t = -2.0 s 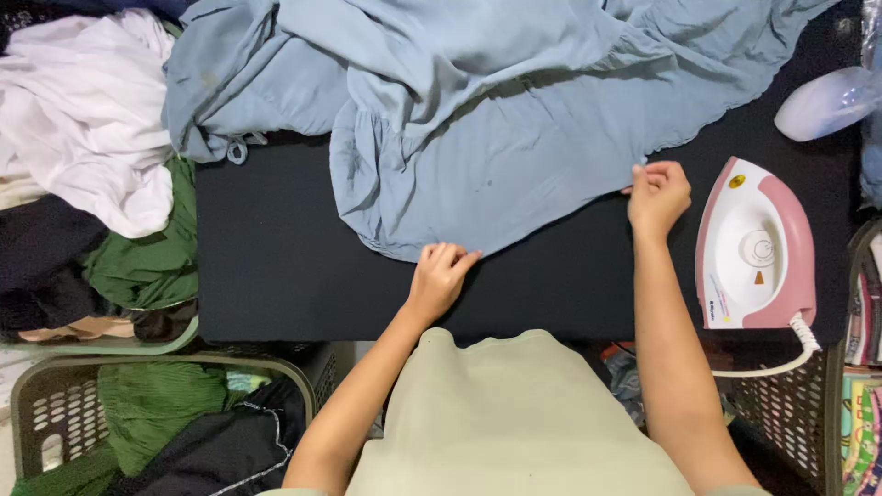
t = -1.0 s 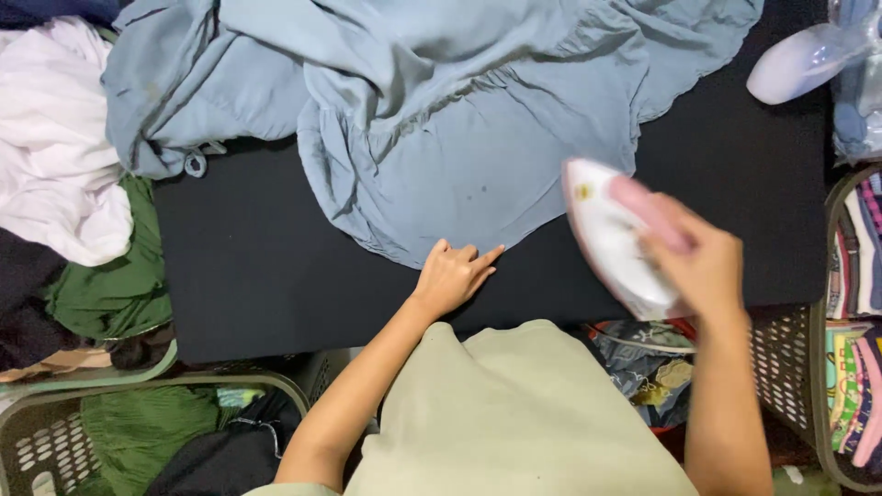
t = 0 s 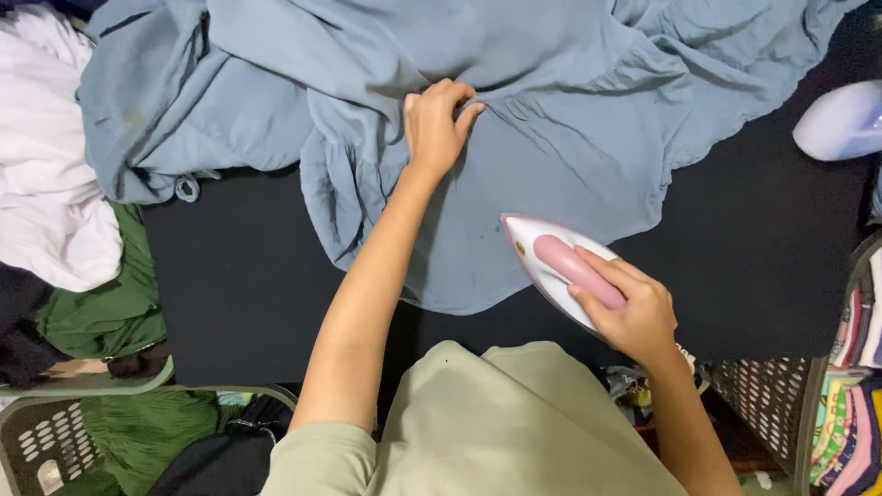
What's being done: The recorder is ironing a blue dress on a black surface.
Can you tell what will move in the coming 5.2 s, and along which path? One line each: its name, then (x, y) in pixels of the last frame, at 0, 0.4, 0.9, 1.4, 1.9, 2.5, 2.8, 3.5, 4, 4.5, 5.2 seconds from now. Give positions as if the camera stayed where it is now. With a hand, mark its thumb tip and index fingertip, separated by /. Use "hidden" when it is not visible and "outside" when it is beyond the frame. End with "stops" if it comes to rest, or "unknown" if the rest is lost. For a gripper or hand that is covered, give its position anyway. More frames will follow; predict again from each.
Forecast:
blue dress: (462, 117) (455, 108) (453, 106) (450, 94) (446, 102) (446, 103) (442, 107) (444, 108) (447, 101) (459, 96) (450, 101)
pink and white iron: (572, 273) (535, 204) (545, 255) (507, 175) (537, 255) (500, 257) (490, 234) (493, 264) (508, 246) (539, 216) (626, 297)
left hand: (482, 103)/(470, 96) (469, 80)/(466, 75) (449, 83)/(435, 76) (435, 59)/(419, 51) (430, 79)/(416, 72) (424, 69)/(411, 68) (427, 63)/(414, 64) (423, 60)/(412, 65) (417, 71)/(410, 68) (460, 55)/(448, 46) (467, 176)/(462, 154)
right hand: (573, 284)/(583, 244) (537, 198)/(552, 158) (542, 255)/(558, 214) (508, 162)/(524, 121) (536, 263)/(553, 225) (498, 261)/(510, 226) (492, 229)/(508, 196) (493, 264)/(512, 232) (506, 241)/(523, 200) (538, 210)/(561, 172) (624, 290)/(643, 250)

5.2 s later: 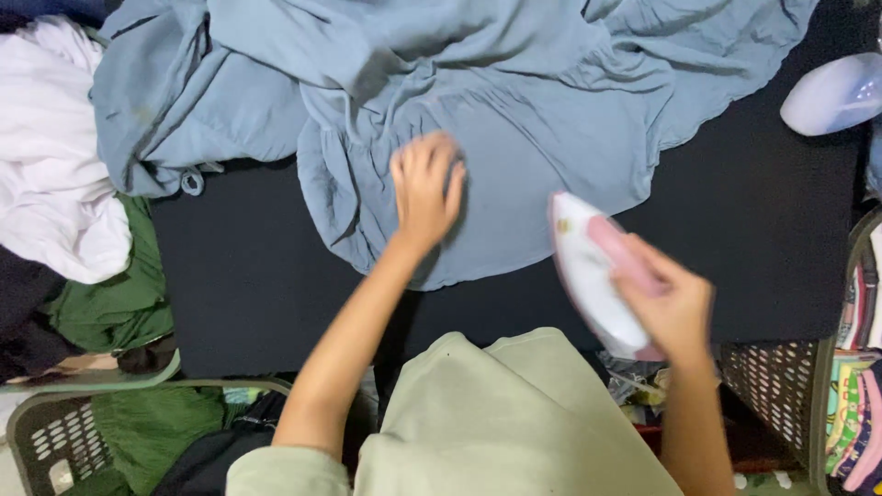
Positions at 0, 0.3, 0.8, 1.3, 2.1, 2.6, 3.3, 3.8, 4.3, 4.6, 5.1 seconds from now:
blue dress: (441, 99) (454, 101) (466, 102) (479, 110) (476, 110) (463, 36) (470, 62) (470, 97) (459, 112) (436, 111) (439, 105)
pink and white iron: (611, 278) (744, 271) (781, 312) (781, 312) (781, 312) (781, 312) (781, 312) (781, 312) (781, 312) (781, 312) (723, 274)
left hand: (460, 170)/(454, 149) (465, 299)/(460, 277) (505, 302)/(487, 296) (440, 279)/(440, 273) (315, 157)/(291, 143) (254, 4)/(292, 9) (265, 205)/(152, 151) (399, 267)/(365, 255) (407, 275)/(400, 265) (461, 263)/(456, 243) (535, 241)/(553, 222)
right hand: (618, 280)/(635, 240) (769, 250)/(794, 230) (603, 209)/(664, 199) (781, 177)/(803, 177) (694, 226)/(702, 190) (774, 21)/(716, 52) (795, 93)/(779, 86) (638, 194)/(638, 196) (636, 215)/(657, 207) (733, 228)/(767, 217) (715, 252)/(739, 216)

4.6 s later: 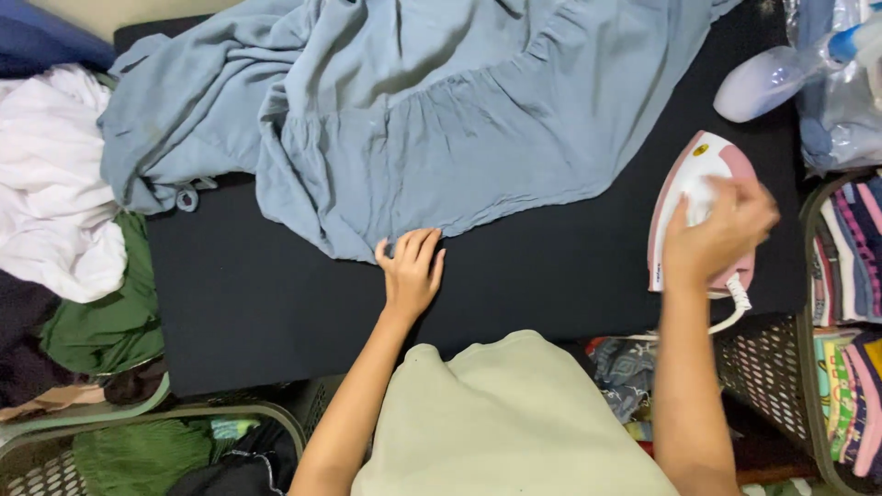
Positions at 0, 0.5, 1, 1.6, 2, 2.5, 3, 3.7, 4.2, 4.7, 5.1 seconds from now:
blue dress: (407, 110) (409, 106) (412, 113) (417, 115) (417, 115) (423, 116) (422, 121) (427, 114) stops
pink and white iron: (703, 218) (662, 221) (653, 194) (621, 210) (596, 211) (581, 220) (553, 226) (488, 233) (560, 223) (473, 229) (488, 237)
left hand: (441, 251)/(435, 231) (509, 226)/(523, 206) (494, 233)/(516, 214) (488, 252)/(494, 227) (458, 263)/(453, 250) (381, 241)/(373, 249) (367, 252)/(366, 270) stops
right hand: (684, 196)/(709, 180) (674, 221)/(690, 186) (629, 182)/(659, 178) (591, 221)/(615, 201) (563, 209)/(591, 200) (564, 197)/(588, 205) (537, 211)/(558, 216) (458, 229)/(489, 236) (539, 217)/(560, 217) (441, 223)/(467, 226) (451, 240)/(483, 242)

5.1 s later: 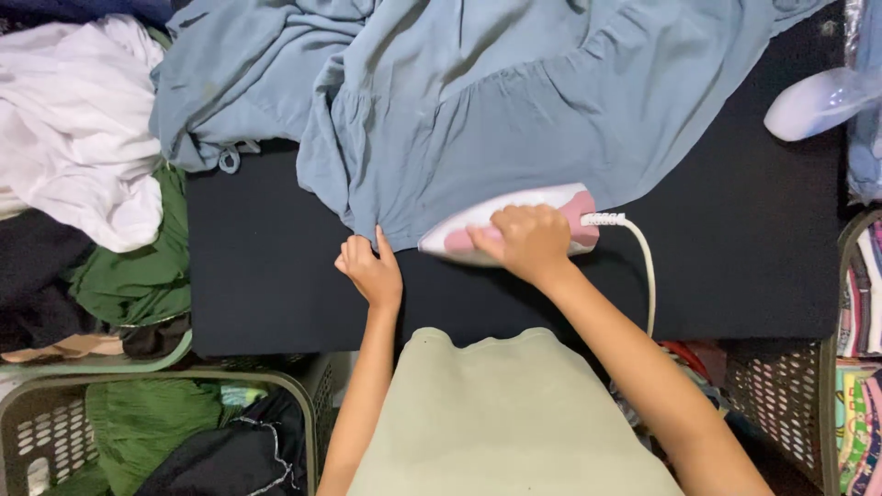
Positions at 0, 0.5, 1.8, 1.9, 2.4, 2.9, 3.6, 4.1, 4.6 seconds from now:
blue dress: (455, 94) (451, 100) (454, 118) (455, 120) (447, 137) (461, 134) (475, 131) stops
pink and white iron: (513, 227) (591, 226) (762, 247) (762, 247) (748, 254) (547, 268) (527, 273) (478, 228) (469, 217)
left hand: (380, 230)/(377, 248) (379, 230)/(377, 242) (396, 269)/(386, 283) (398, 272)/(390, 283) (491, 291)/(489, 251) (449, 128)/(429, 114) (440, 110)/(431, 112) (437, 102)/(424, 121) (435, 102)/(421, 122)
right hand: (473, 228)/(505, 233) (565, 209)/(587, 210) (676, 192)/(685, 193) (673, 197)/(684, 198) (768, 243)/(809, 233) (545, 276)/(550, 246) (509, 287)/(504, 247) (467, 214)/(475, 175) (460, 200)/(469, 158)

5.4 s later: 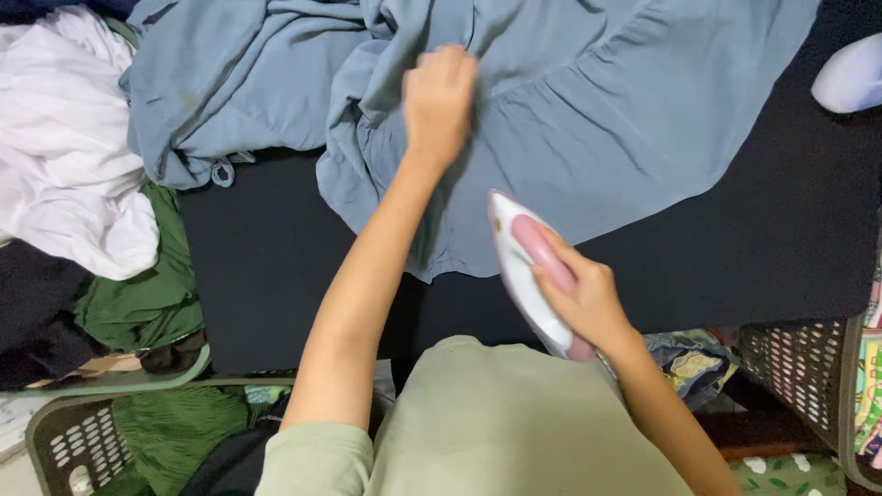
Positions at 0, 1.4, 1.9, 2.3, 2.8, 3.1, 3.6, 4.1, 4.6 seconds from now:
blue dress: (482, 107) (485, 102) (491, 99) (480, 102) (484, 103) (470, 110) (471, 109) (471, 112) (458, 109)
pink and white iron: (540, 276) (552, 237) (558, 253) (530, 200) (532, 193) (593, 273) (559, 172) (556, 182) (629, 268)
left hand: (460, 82)/(460, 60) (476, 67)/(465, 54) (491, 74)/(480, 66) (492, 66)/(474, 60) (488, 73)/(473, 66) (513, 84)/(499, 50) (524, 61)/(506, 48) (519, 51)/(505, 41) (546, 67)/(519, 25)
right hand: (536, 272)/(543, 227) (546, 225)/(556, 180) (553, 243)/(566, 201) (527, 181)/(540, 136) (527, 169)/(538, 125) (592, 265)/(608, 222) (555, 154)/(568, 108) (549, 172)/(559, 123) (634, 265)/(652, 223)

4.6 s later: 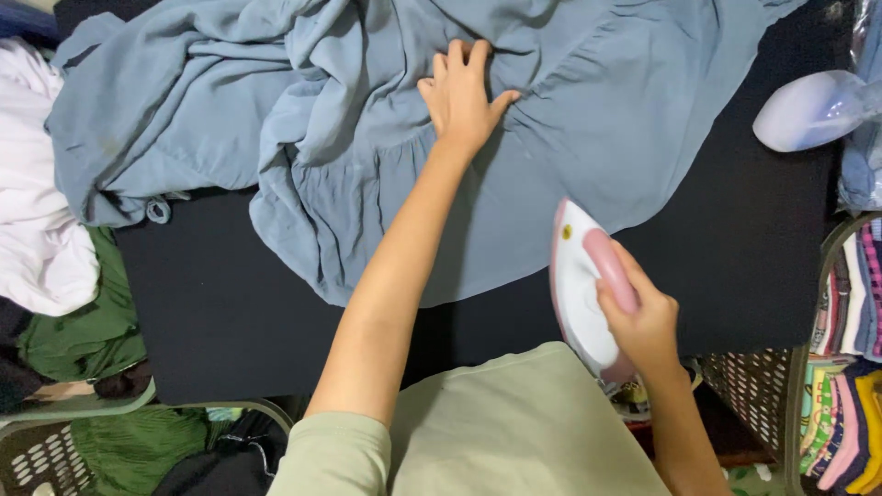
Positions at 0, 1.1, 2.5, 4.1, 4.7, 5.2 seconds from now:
blue dress: (427, 131) (428, 133) (468, 140) (523, 173) (540, 4) (478, 67)
pink and white iron: (595, 289) (575, 208) outside stops
left hand: (512, 92)/(485, 51) (501, 56)/(488, 51) (537, 321)/(536, 316) (259, 215)/(307, 161) outside (6, 161)/(41, 66)
right hand: (600, 284)/(616, 242) (556, 189)/(570, 143) (543, 260)/(496, 251) outside/(876, 223) unknown

